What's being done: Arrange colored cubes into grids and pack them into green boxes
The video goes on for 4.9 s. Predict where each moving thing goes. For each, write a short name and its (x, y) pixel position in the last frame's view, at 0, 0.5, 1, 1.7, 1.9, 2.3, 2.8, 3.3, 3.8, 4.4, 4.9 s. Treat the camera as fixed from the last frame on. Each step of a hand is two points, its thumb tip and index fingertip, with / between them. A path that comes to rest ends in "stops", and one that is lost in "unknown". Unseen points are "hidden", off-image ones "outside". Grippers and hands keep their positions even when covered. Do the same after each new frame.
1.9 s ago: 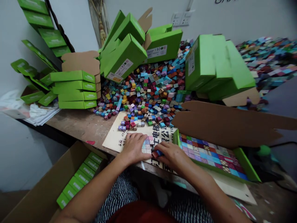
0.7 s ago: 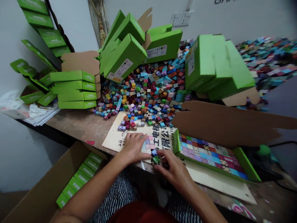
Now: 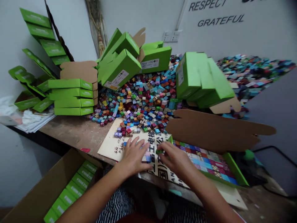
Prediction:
left hand: (152, 168)/(150, 144) (147, 166)/(148, 152) (144, 167)/(143, 146) (141, 168)/(143, 146) (136, 166)/(137, 143) (139, 165)/(140, 144) (140, 165)/(141, 146) (142, 165)/(143, 147) (143, 166)/(142, 146) (142, 166)/(145, 150) (143, 166)/(143, 148)
right hand: (162, 155)/(158, 154) (145, 130)/(140, 123) (155, 159)/(147, 145) (152, 152)/(148, 147) (156, 141)/(153, 134) (150, 151)/(145, 143) (149, 164)/(147, 158) (151, 160)/(146, 150) (151, 151)/(145, 147) (154, 134)/(148, 131) (147, 144)/(143, 144)

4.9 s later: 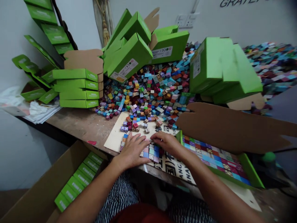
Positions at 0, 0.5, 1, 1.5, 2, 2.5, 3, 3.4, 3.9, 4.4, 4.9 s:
brown patterned cube: hidden hidden hidden hidden hidden hidden (166, 134) (167, 163) (165, 166) hidden hidden
left hand: (150, 161)/(150, 143) (150, 162)/(154, 145) (151, 162)/(152, 143) (151, 162)/(152, 143) (157, 164)/(158, 143) (158, 165)/(160, 143) (160, 164)/(162, 147) (158, 164)/(162, 147) (158, 164)/(162, 147) (160, 164)/(164, 147) (132, 149)/(133, 141)
right hand: (154, 139)/(150, 139) (160, 143)/(155, 138) (167, 145)/(154, 141) (166, 146)/(153, 138) (165, 153)/(155, 136) (169, 131)/(161, 124) (166, 137)/(164, 136) (165, 164)/(164, 153) (164, 163)/(165, 164) (157, 138)/(153, 137) (145, 129)/(141, 126)

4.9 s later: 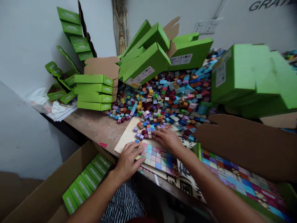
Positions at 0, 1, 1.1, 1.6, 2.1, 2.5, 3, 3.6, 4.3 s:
white cube: hidden (170, 144) (166, 145) (161, 145) (157, 144) (159, 145) (159, 146) (161, 148) (161, 148)
left hand: (144, 158)/(145, 149) (159, 165)/(155, 149) (159, 165)/(156, 150) (158, 163)/(155, 150) (159, 163)/(156, 146) (163, 162)/(160, 148) (161, 162)/(159, 150) (161, 162)/(160, 150) (169, 171)/(168, 160)
right hand: (157, 137)/(152, 134) (169, 148)/(166, 143) (163, 146)/(163, 143) (162, 146)/(161, 141) (159, 147)/(153, 142) (163, 147)/(157, 143) (161, 148)/(156, 146) (166, 140)/(162, 139) (166, 139)/(165, 137)

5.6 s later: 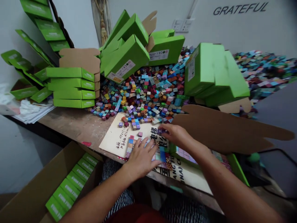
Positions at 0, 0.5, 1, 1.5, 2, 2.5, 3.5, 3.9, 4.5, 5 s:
grid of colored cubes: (148, 154) (148, 154) (146, 151) (144, 150) (141, 149) (143, 150) (131, 145) stops
purple cube: hidden hidden hidden hidden hidden hidden hidden (159, 145) (156, 144) (159, 161)
left hand: (162, 162)/(159, 146) (161, 163)/(157, 146) (138, 167)/(138, 138) (128, 167)/(131, 136) (124, 164)/(129, 133) (133, 167)/(138, 138) (155, 164)/(154, 147) (153, 163)/(153, 147) (151, 162)/(152, 146) (150, 161)/(152, 146)
right hand: (160, 133)/(155, 129) (165, 143)/(158, 141) (163, 167)/(152, 139) (168, 165)/(153, 137) (163, 167)/(148, 139) (166, 165)/(152, 138) (136, 126)/(135, 121) (159, 150)/(151, 137) (155, 148)/(149, 138) (162, 161)/(156, 150)

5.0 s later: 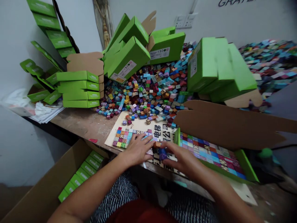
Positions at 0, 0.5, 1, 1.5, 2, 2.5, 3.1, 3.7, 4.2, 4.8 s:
grid of colored cubes: (135, 141) (135, 141) (135, 141) (135, 141) (135, 141) (135, 141) (135, 141) (138, 142) (137, 143) (222, 156)
purple cube: (162, 156) (160, 141) (164, 151) (156, 153) (156, 153) hidden hidden hidden hidden hidden
left hand: (154, 157)/(156, 142) (154, 158)/(156, 141) (153, 157)/(156, 142) (154, 156)/(156, 142) (155, 157)/(156, 141) (157, 157)/(157, 140) (163, 159)/(162, 142) (122, 151)/(126, 128) (119, 153)/(130, 131) (179, 157)/(199, 136)
right hand: (166, 156)/(159, 146) (164, 145)/(157, 139) (166, 151)/(162, 147) (161, 147)/(157, 146) (157, 133)/(156, 130) (155, 129)/(152, 128) (153, 124)/(151, 121) (154, 158)/(146, 134) (153, 158)/(142, 136) (252, 186)/(225, 150)

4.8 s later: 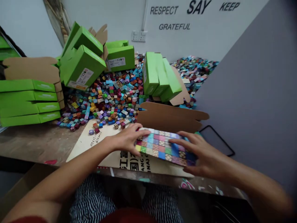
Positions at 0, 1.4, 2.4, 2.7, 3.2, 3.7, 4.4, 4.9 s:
grid of colored cubes: (165, 147) (156, 140) (149, 149) stops
open green box of cubes with brown lid: (169, 142) (164, 144) (150, 151) stops
pinkish red cube: hidden (145, 128) (133, 135) (126, 127) (125, 142) (132, 131) (130, 133) (128, 134)
left hand: (138, 156)/(151, 134) (139, 134)/(141, 127) (132, 136)/(136, 134) (126, 131)/(127, 126) (125, 144)/(124, 139) (128, 141)/(130, 137) (126, 151)/(129, 147) (120, 147)/(121, 144)
right hand: (185, 165)/(168, 142) (169, 148)/(167, 136) (139, 142)/(136, 137) (139, 137)/(138, 133) (138, 140)/(135, 138) (132, 132)/(130, 131) (128, 134)/(127, 135) (135, 150)/(133, 152)

